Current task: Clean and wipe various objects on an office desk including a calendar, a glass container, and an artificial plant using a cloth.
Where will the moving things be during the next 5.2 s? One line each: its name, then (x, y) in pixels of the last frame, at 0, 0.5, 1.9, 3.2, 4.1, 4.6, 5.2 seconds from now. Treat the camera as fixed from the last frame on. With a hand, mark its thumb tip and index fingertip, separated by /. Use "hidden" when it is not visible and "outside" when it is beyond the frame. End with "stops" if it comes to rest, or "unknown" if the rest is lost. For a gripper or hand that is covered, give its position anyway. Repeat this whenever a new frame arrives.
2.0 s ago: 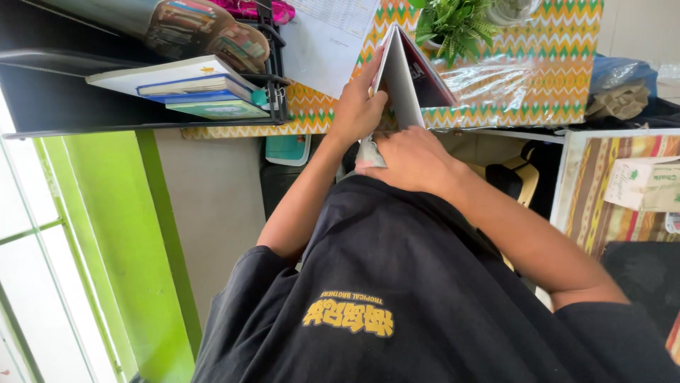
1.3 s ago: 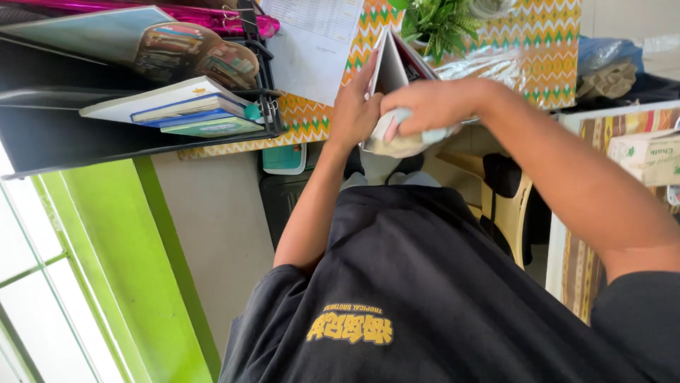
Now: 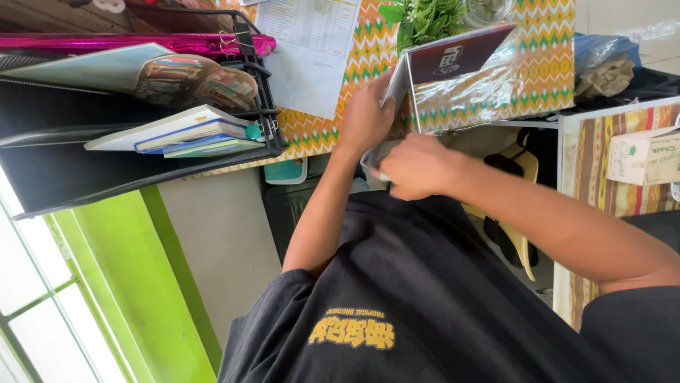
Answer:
spiral-bound desk calendar: (412, 98) (417, 122) (398, 152) (425, 233) (466, 179) (454, 165) (433, 152)
pastel cleaning cloth: (374, 162) (346, 209) (451, 136) (467, 178) (644, 64) (524, 32) (554, 56)
left hand: (390, 101)/(393, 65) (391, 126)/(399, 100) (365, 149)/(350, 96) (422, 216)/(452, 195) (408, 204)/(430, 143) (405, 177)/(426, 136) (374, 169)/(393, 137)
right hand: (399, 189)/(388, 175) (357, 230)/(354, 203) (429, 190)/(433, 143) (501, 227)/(481, 180) (644, 31)/(623, 9) (538, 34)/outside (562, 56)/(549, 38)

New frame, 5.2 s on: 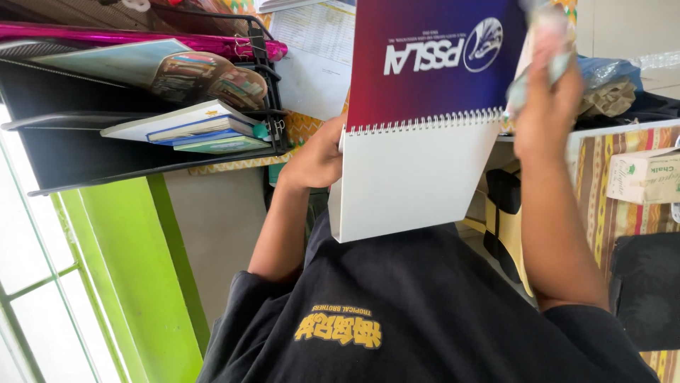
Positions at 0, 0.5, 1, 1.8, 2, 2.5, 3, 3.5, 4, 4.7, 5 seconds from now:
spiral-bound desk calendar: (423, 138) (408, 144) (410, 156) (410, 126) (412, 127) (412, 135) (467, 193) (512, 242) (600, 263) outside outside
pastel cleaning cloth: (542, 53) (532, 113) (454, 166) (443, 160) (446, 164) (449, 200) (511, 294) (559, 346) (659, 382) outside outside
left hand: (367, 154)/(385, 122) (364, 139)/(365, 76) (387, 148)/(393, 98) (369, 128)/(370, 117) (364, 121)/(373, 112) (359, 135)/(365, 121) (448, 199)/(448, 178) (543, 279)/(536, 245) (678, 318)/(677, 285) (549, 279)/(540, 255) (489, 250)/(485, 232)
right hand: (548, 52)/(538, 37) (574, 115)/(563, 119) (473, 126)/(477, 121) (472, 124)/(454, 119) (473, 126)/(456, 125) (475, 169)/(452, 160) (553, 278)/(529, 253) (608, 343)/(578, 329) outside outside outside

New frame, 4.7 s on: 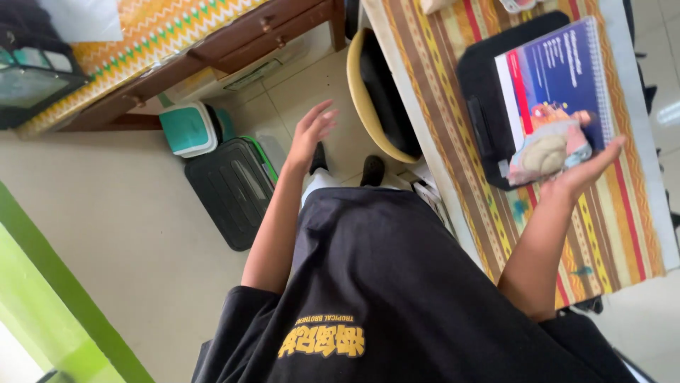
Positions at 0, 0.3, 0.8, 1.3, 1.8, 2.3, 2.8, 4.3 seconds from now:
spiral-bound desk calendar: (555, 94) (558, 91) (557, 109) stops
pastel cleaning cloth: (547, 152) (538, 163) (324, 48) outside outside outside outside (78, 120)
left hand: (327, 117)/(331, 102) (255, 104)/(263, 93) (202, 74)/(210, 59) outside outside outside outside outside
right hand: (626, 145)/(590, 118) (590, 185)/(576, 145) (342, 35)/(353, 7) outside outside outside outside (47, 82)/outside

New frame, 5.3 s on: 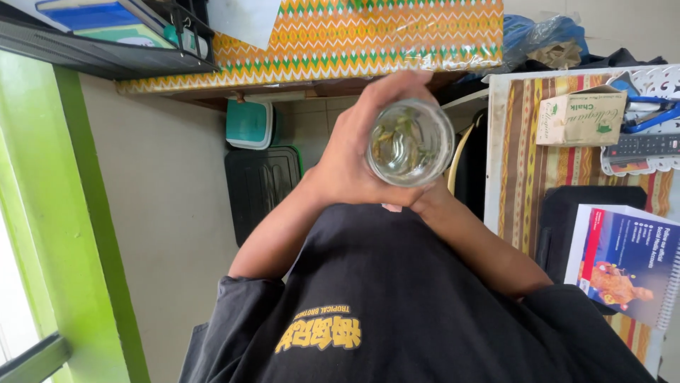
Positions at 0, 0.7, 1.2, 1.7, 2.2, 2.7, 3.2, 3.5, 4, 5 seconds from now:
pastel cleaning cloth: hidden (370, 129) (370, 129) (347, 133) (347, 120) (347, 109) (407, 118) (374, 145) (393, 127) (375, 181)
clear glass vase with stems: (410, 143) (407, 168) (369, 186) (344, 191) (339, 172) (329, 160) (325, 157) (336, 159) (325, 162) (332, 140)
left hand: (426, 185)/(415, 81) (419, 206)/(420, 118) (377, 221)/(389, 142) (347, 230)/(368, 151) (349, 220)/(351, 107) (350, 181)/(323, 117) (342, 185)/(332, 113) (343, 203)/(346, 123) (337, 210)/(349, 121) (299, 180)/(325, 93)
right hand: (417, 132)/(414, 102) (373, 165)/(385, 132) (367, 175)/(379, 143) (339, 168)/(341, 140) (329, 172)/(337, 139) (381, 112)/(322, 132) (405, 137)/(387, 123) (421, 197)/(348, 104) (435, 149)/(416, 96) (319, 201)/(406, 123)

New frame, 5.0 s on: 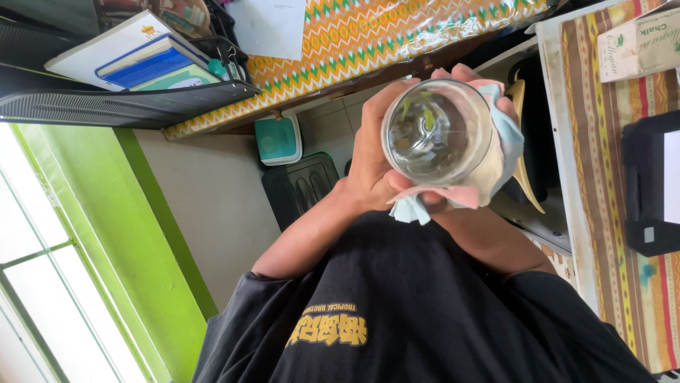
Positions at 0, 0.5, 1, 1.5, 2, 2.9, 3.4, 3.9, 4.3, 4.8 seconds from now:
pastel cleaning cloth: (491, 165) (478, 120) (464, 114) (486, 156) (527, 144) (502, 125) (530, 134) (528, 122) (540, 114) (551, 126)
clear glass vase with stems: (435, 133) (436, 172) (435, 173) (425, 157) (459, 165) (447, 143) (463, 147) (469, 150) (469, 124) (478, 137)
left hand: (406, 184)/(403, 87) (382, 203)/(428, 118) (379, 200)/(432, 108) (386, 204)/(416, 115) (440, 219)/(442, 115) (444, 167)/(415, 103) (450, 162)/(430, 114) (430, 196)/(449, 141) (447, 162)/(431, 124) (449, 155)/(428, 123)
right hand: (433, 200)/(508, 96) (526, 125)/(395, 72) (513, 124)/(383, 126) (399, 218)/(416, 105) (439, 231)/(424, 127) (432, 220)/(418, 100) (438, 217)/(477, 70) (479, 228)/(423, 126) (426, 210)/(461, 65) (421, 203)/(484, 71)

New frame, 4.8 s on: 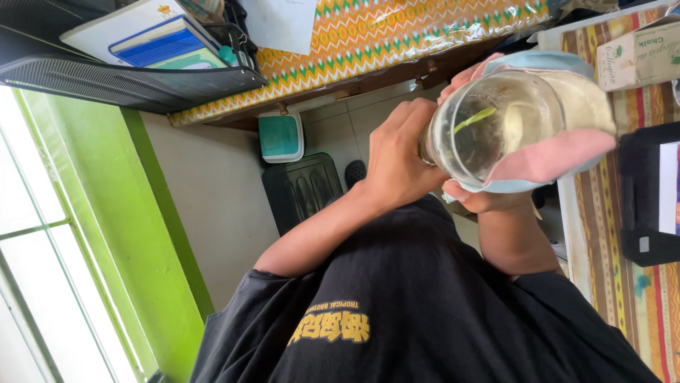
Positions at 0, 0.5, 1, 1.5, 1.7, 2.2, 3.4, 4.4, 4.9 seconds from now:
pastel cleaning cloth: (568, 117) (553, 127) (540, 120) (543, 118) (545, 116) (460, 124) (460, 150) (478, 146) (528, 57)
clear glass vase with stems: (493, 130) (476, 126) (443, 124) (455, 155) (460, 160) (444, 148) (461, 168) (460, 169) (460, 153)
left hand: (462, 150)/(443, 118) (462, 169)/(451, 107) (443, 159)/(436, 103) (448, 179)/(448, 118) (448, 179)/(450, 125) (439, 168)/(436, 113) (455, 185)/(453, 137) (445, 183)/(445, 140) (448, 175)/(450, 119)
right hand: (437, 190)/(505, 64) (454, 210)/(486, 75) (504, 140)/(508, 125) unknown

